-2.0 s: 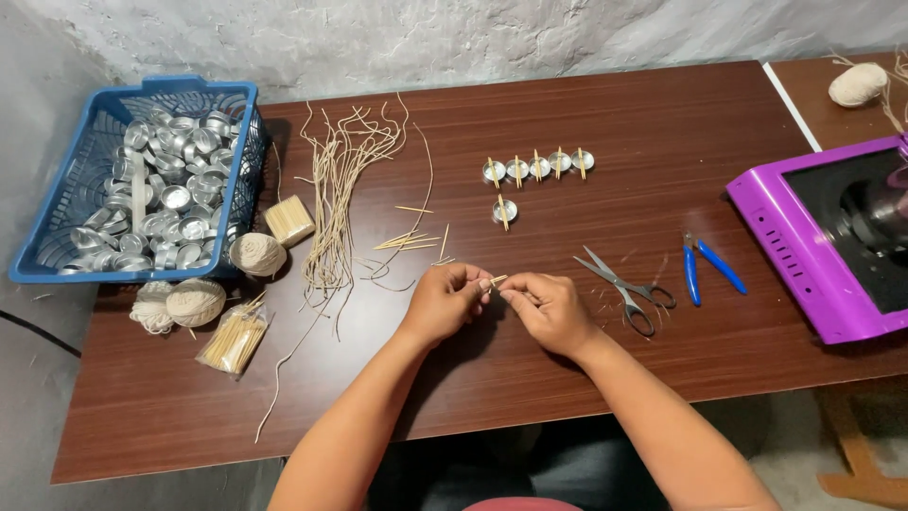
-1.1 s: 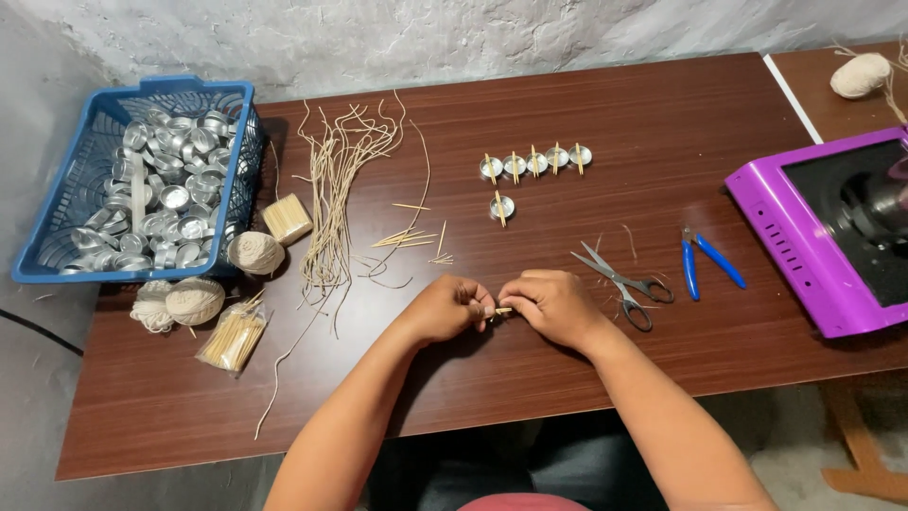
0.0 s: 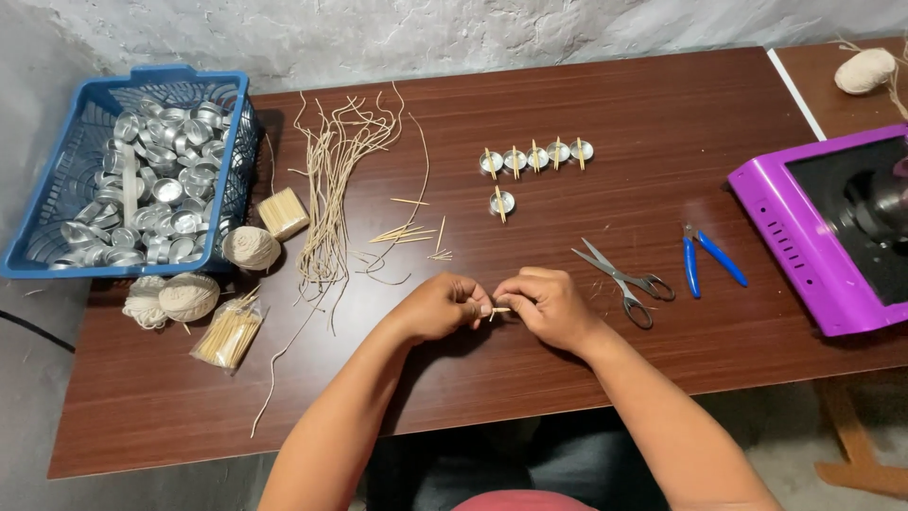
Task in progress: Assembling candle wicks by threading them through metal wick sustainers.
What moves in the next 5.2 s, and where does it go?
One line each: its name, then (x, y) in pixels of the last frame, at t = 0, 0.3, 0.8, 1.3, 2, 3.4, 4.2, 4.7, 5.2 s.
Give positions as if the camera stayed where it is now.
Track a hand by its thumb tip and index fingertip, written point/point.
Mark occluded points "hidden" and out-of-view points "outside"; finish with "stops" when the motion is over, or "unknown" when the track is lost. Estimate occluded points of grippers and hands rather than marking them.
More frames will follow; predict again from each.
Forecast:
wooden stick wick holder with wick: (497, 311) (494, 283) (496, 288) (498, 301) (494, 279) (503, 289) (505, 283) (501, 272) (495, 272)
left hand: (487, 311)/(487, 317) (484, 281)/(484, 285) (491, 289)/(492, 290) (492, 301)/(493, 304) (493, 280)/(493, 284) (498, 289)/(499, 290) (498, 291)/(499, 279) (492, 275)/(500, 270) (489, 269)/(496, 267)
right hand: (501, 293)/(494, 296) (504, 284)/(499, 287) (503, 283)/(497, 285) (507, 286)/(506, 289) (510, 287)/(507, 275) (509, 291)/(510, 283) (514, 270)/(511, 273) (507, 276)/(500, 277) (507, 283)/(500, 280)

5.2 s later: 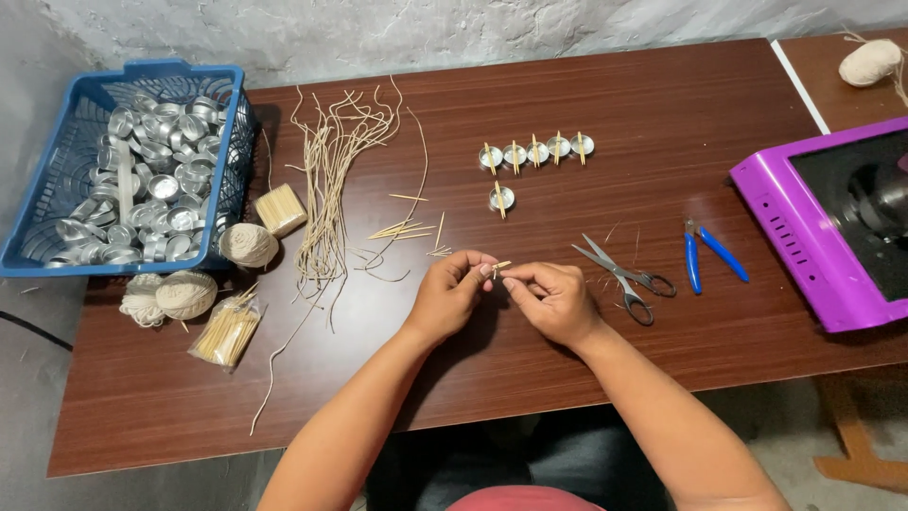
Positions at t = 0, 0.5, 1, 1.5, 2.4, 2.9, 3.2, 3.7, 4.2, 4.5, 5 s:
wooden stick wick holder with wick: (495, 268) (500, 278) (502, 286) (487, 270) (502, 283) (503, 292) (509, 300) (508, 303) (503, 284) (480, 254) (473, 244)
blue-handled cutting pliers: (704, 250) (704, 250) (704, 250) (704, 250) (713, 244) (553, 337) (551, 337) (555, 337) (551, 316) (551, 324) (721, 232)
left hand: (488, 265)/(496, 263) (496, 275)/(501, 275) (495, 283)/(500, 283) (483, 268)/(490, 265) (497, 284)/(493, 284) (496, 289)/(495, 295) (497, 296)/(499, 302) (500, 298)/(500, 305) (497, 283)/(499, 278) (474, 257)/(474, 251) (470, 255)/(471, 249)
right hand: (507, 280)/(499, 277) (515, 277)/(508, 277) (511, 273)/(504, 271) (538, 275)/(533, 247) (724, 271)/(714, 265) (588, 352)/(547, 339) (585, 353)/(543, 341) (582, 355)/(556, 352) (579, 335)/(572, 340) (602, 338)/(586, 351) (725, 259)/(719, 259)

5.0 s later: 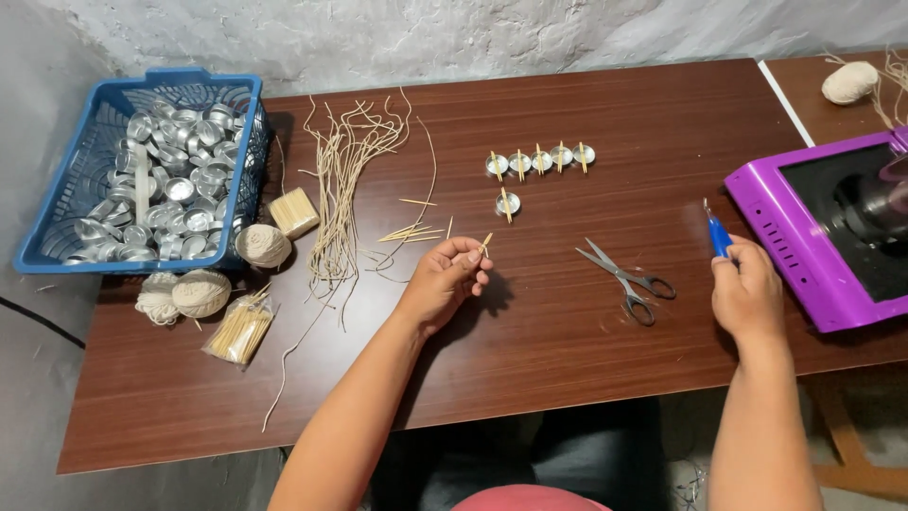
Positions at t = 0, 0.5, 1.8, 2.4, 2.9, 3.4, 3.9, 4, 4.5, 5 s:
left hand: (480, 256)/(480, 251) (478, 256)/(482, 248) (497, 266)/(498, 266) (489, 257)/(492, 255) (494, 260)/(493, 259) (490, 260)/(488, 263) (494, 260)/(491, 260) (500, 263)/(494, 259) (241, 148)/(235, 145) (194, 239)/(171, 230)
right hand: (721, 261)/(716, 262) (694, 268)/(702, 268) (499, 255)/(496, 253) (498, 257)/(492, 252) (488, 270)/(485, 279) (488, 271)/(486, 283) (489, 272)/(486, 278) (491, 268)/(486, 273) (491, 267)/(488, 270) (486, 271)/(487, 278)

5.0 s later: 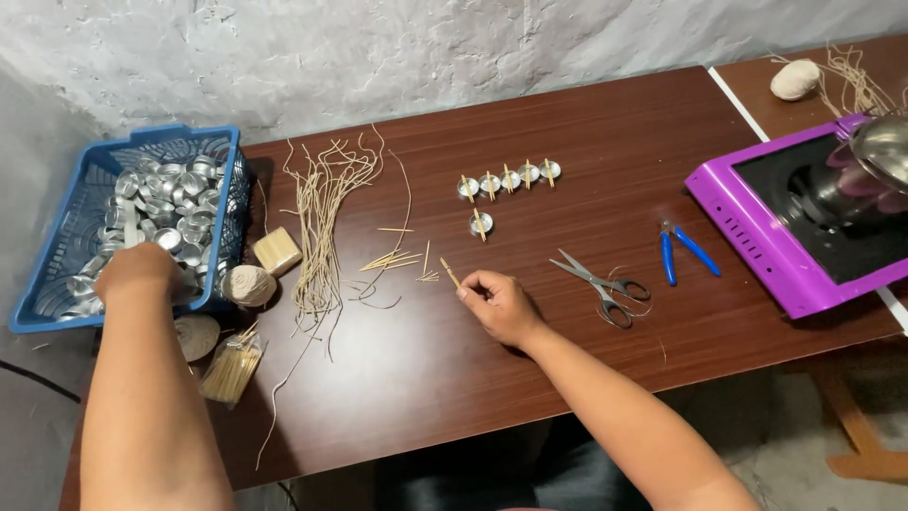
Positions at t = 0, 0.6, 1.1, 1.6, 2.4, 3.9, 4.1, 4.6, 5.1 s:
wooden stick wick holder with wick: (453, 275) (451, 275) (474, 257) (447, 285) (446, 284) (459, 289) (466, 278) (506, 216) (510, 219)
aluminium tealight cup: hidden hidden (395, 251) (432, 277) (447, 281) (459, 287) (466, 275) (506, 216) (510, 218)
left hand: (179, 287)/(157, 281) (160, 239)/(140, 231) (381, 239)/(406, 227) (403, 257)/(446, 268) (414, 263)/(464, 269) (432, 264)/(481, 274) (419, 265)/(482, 274) (430, 264)/(481, 274) (438, 266)/(484, 275)
right hand: (461, 291)/(462, 298) (460, 292)/(461, 298) (480, 276)/(478, 285) (456, 300)/(454, 308) (455, 297)/(455, 310) (463, 307)/(465, 261) (469, 297)/(474, 253) (504, 232)/(518, 197) (513, 235)/(519, 203)

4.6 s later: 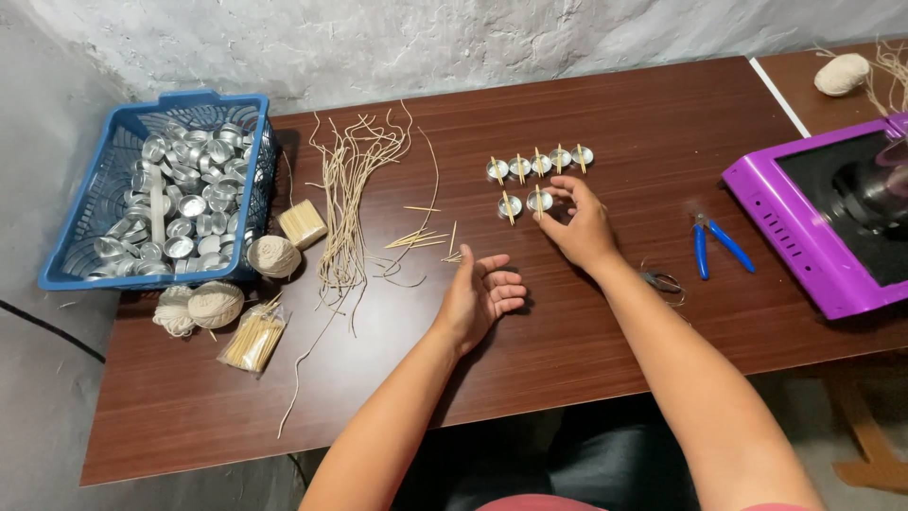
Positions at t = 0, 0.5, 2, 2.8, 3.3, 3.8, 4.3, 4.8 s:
left hand: (459, 246)/(508, 259) (467, 248)/(511, 261) (483, 251)/(481, 216) (511, 226)/(486, 181) (510, 225)/(484, 180) (500, 230)/(475, 181) (505, 233)/(477, 177) (486, 236)/(470, 184)
right hand: (536, 217)/(553, 182) (543, 221)/(552, 189) (547, 223)/(552, 193) (548, 224)/(554, 192) (548, 223)/(554, 191) (546, 224)/(552, 192) (550, 224)/(551, 192) (595, 188)/(611, 157)

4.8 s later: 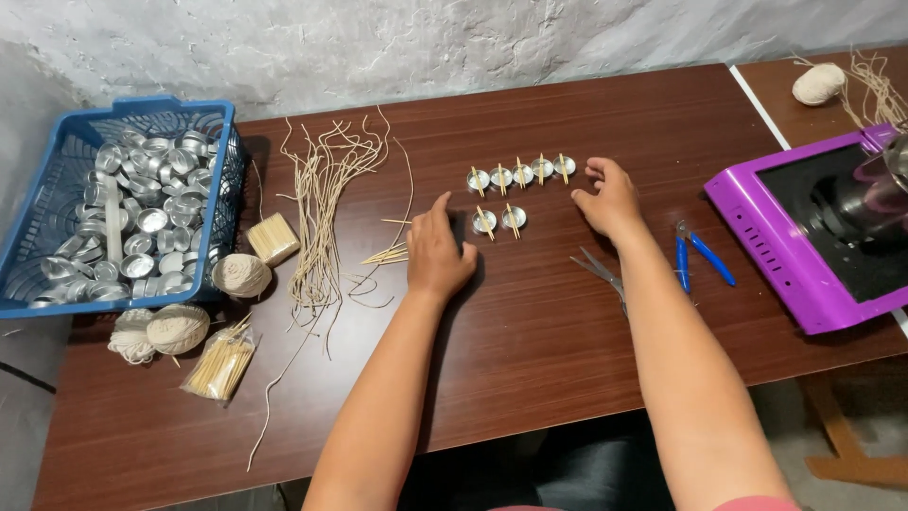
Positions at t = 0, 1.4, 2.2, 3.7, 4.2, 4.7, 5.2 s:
left hand: (464, 248)/(446, 195) (467, 248)/(442, 197) (466, 247)/(443, 197) (466, 246)/(444, 198) (441, 224)/(435, 199) (455, 203)/(449, 179) (478, 200)/(469, 171)
right hand: (574, 197)/(590, 165) (565, 177)/(582, 155) (545, 187)/(556, 162) (562, 184)/(568, 155) (499, 273)/(487, 271) (495, 284)/(487, 289) (496, 284)/(487, 288)

